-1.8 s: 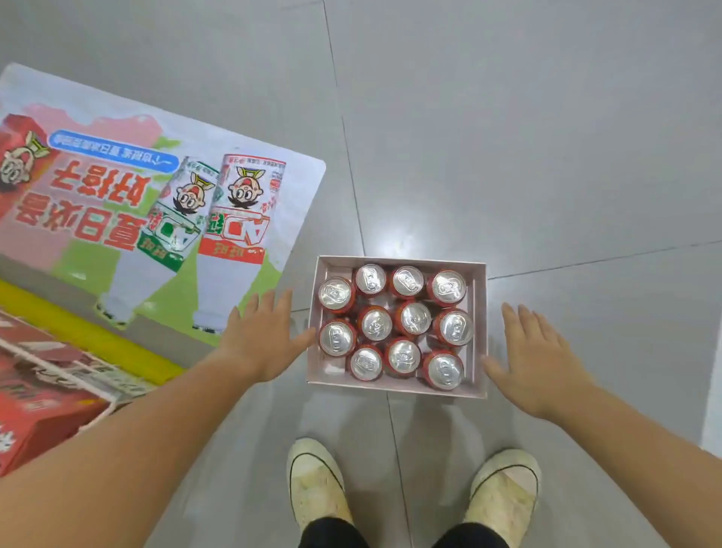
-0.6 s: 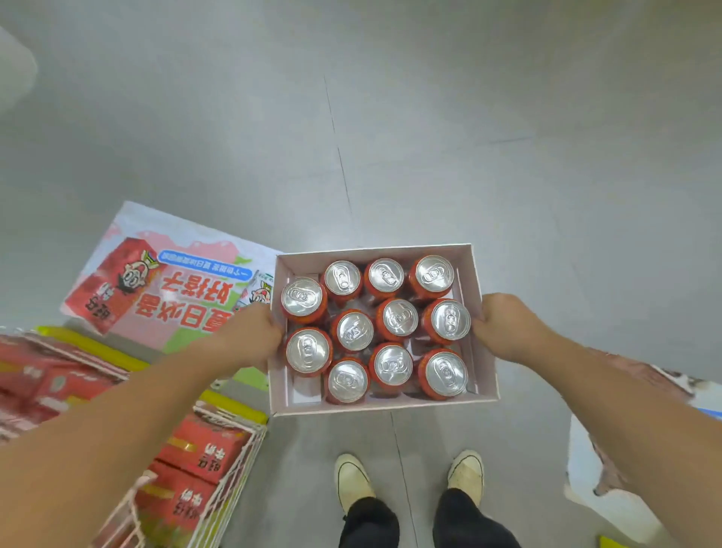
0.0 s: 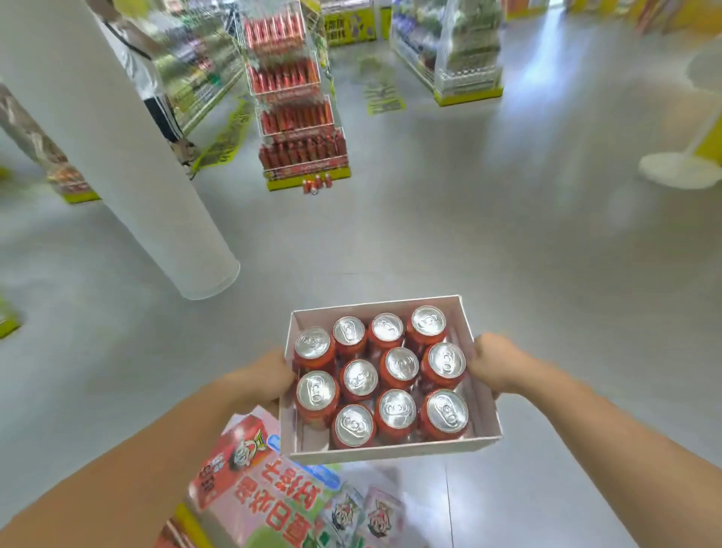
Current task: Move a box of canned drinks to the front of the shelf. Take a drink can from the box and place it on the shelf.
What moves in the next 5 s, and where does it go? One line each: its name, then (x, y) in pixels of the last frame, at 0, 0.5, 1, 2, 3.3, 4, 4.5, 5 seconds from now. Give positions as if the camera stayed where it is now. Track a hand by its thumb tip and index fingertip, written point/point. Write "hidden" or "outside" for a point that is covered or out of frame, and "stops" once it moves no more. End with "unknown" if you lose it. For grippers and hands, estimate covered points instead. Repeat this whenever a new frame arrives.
white cardboard box: (386, 379) (331, 221) (306, 151) (265, 120) (271, 167) (279, 184) stops
red drink can: (314, 347) (286, 220) (275, 156) (247, 126) (261, 170) (271, 188) (271, 191) (263, 157)
red drink can: (444, 363) (364, 205) (329, 141) (282, 117) (283, 168) (290, 185) (293, 188) (277, 153)
red drink can: (317, 393) (289, 232) (278, 158) (246, 120) (258, 164) (268, 180) stops
red drink can: (428, 324) (353, 189) (321, 131) (276, 108) (278, 160) (285, 178) stops
red drink can: (350, 333) (307, 209) (290, 148) (257, 121) (267, 168) (276, 186) stops
red drink can: (386, 331) (331, 203) (307, 144) (268, 119) (275, 168) (283, 185) (283, 185) hidden
red drink can: (359, 379) (313, 220) (294, 150) (257, 115) (264, 161) (273, 178) stops
red drink can: (399, 366) (338, 213) (311, 147) (269, 117) (273, 165) (281, 182) stops
red drink can: (353, 427) (314, 245) (294, 166) (257, 126) (265, 169) (273, 186) stops
red drink can: (446, 414) (366, 228) (330, 156) (281, 124) (280, 171) (288, 188) stops
left hand: (294, 382)/(304, 387) (276, 239)/(281, 238) (268, 165)/(273, 169) (240, 127)/(240, 128) (257, 172)/(257, 174) (267, 191)/(267, 190) (270, 191)/(272, 187) (262, 154)/(264, 153)
right hand: (473, 363)/(477, 378) (390, 209)/(386, 212) (346, 147)/(344, 149) (293, 123)/(296, 125) (288, 169)/(288, 169) (294, 185)/(295, 185) (290, 187)/(292, 185) (275, 152)/(277, 150)

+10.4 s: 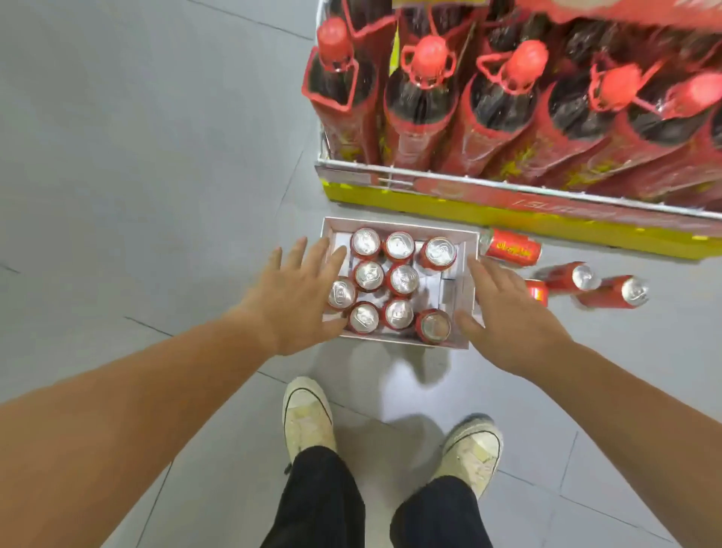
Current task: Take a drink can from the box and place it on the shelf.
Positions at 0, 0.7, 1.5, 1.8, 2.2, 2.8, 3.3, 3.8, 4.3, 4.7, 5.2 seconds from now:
left hand: (346, 310)/(337, 239) (345, 308)/(339, 271) unknown
right hand: (458, 307)/(474, 253) (424, 266)/(439, 240) unknown

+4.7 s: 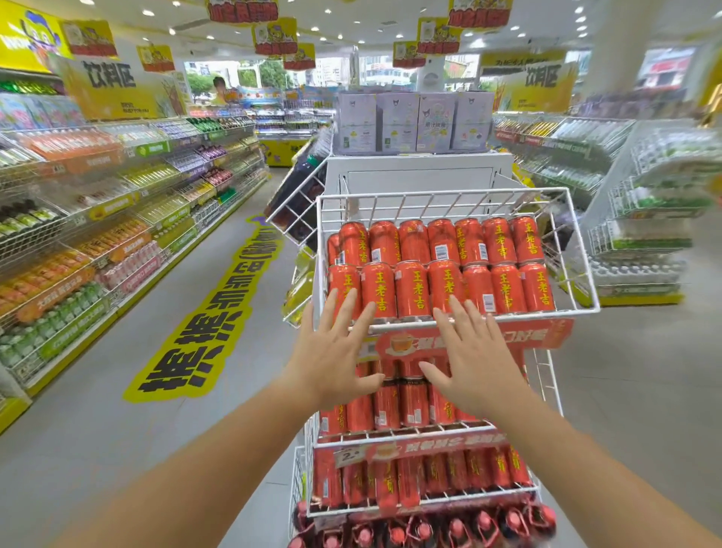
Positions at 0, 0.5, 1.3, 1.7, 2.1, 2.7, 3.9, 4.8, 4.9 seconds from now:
red drink can: outside outside outside outside outside outside (393, 314) (491, 276) (488, 279)
red drink can: outside outside outside outside outside outside (471, 325) (517, 282) (517, 282)
left hand: (387, 373)/(371, 300) (337, 533)/(324, 454) outside outside outside outside (406, 295)/(399, 304) (508, 262)/(474, 244) (505, 263)/(476, 252)
right hand: (421, 357)/(437, 305) (395, 512)/(409, 451) outside outside outside outside (457, 307)/(466, 306) (511, 268)/(514, 272) (510, 267)/(511, 274)

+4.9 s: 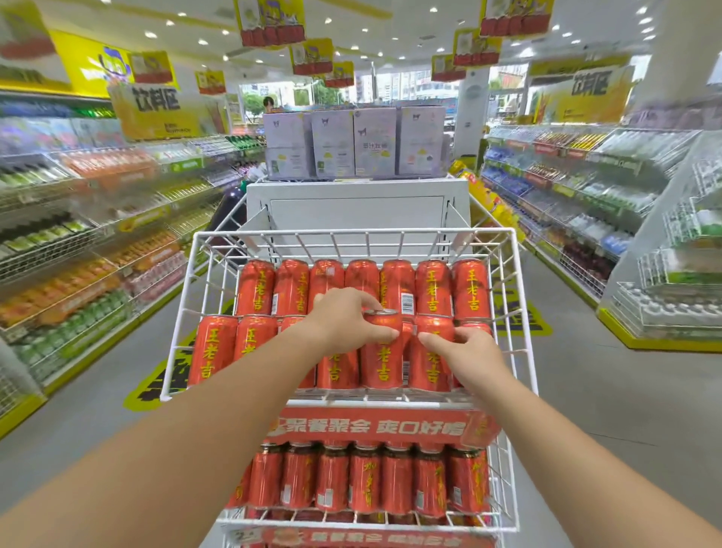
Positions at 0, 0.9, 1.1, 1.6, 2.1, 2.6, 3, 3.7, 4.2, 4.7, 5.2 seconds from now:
red drink can: outside outside outside outside outside outside outside outside outside outside (73, 435)
red drink can: outside outside outside outside outside outside outside outside outside outside (183, 463)
left hand: (402, 331)/(382, 310) (366, 376)/(352, 304) (330, 418)/(323, 333) outside/(192, 461) outside outside outside outside outside outside (95, 409)/(107, 394)
right hand: (414, 336)/(426, 341) (402, 371)/(430, 314) (378, 403)/(405, 335) (226, 545)/(286, 454) outside outside outside outside outside outside (152, 453)/(198, 415)

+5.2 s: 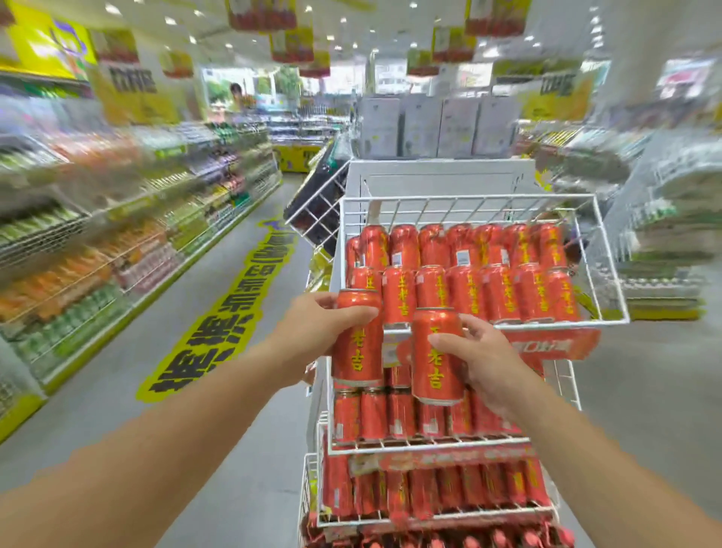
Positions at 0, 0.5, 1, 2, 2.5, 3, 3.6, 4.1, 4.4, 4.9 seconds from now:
red drink can: (358, 338) (375, 227) (380, 236) (363, 244) (363, 244) (363, 244) hidden hidden hidden hidden
red drink can: (438, 355) (420, 229) (408, 240) (393, 243) (393, 243) (393, 243) hidden hidden hidden hidden
left hand: (376, 317)/(369, 310) (390, 215)/(375, 209) (386, 222)/(379, 222) (376, 233)/(353, 223) (356, 294)/(336, 254) (301, 451)/(284, 400) outside outside outside outside
right hand: (426, 345)/(428, 327) (412, 221)/(415, 215) (401, 227)/(408, 225) (396, 231)/(408, 217) (386, 288)/(396, 249) (365, 453)/(379, 402) outside outside outside outside

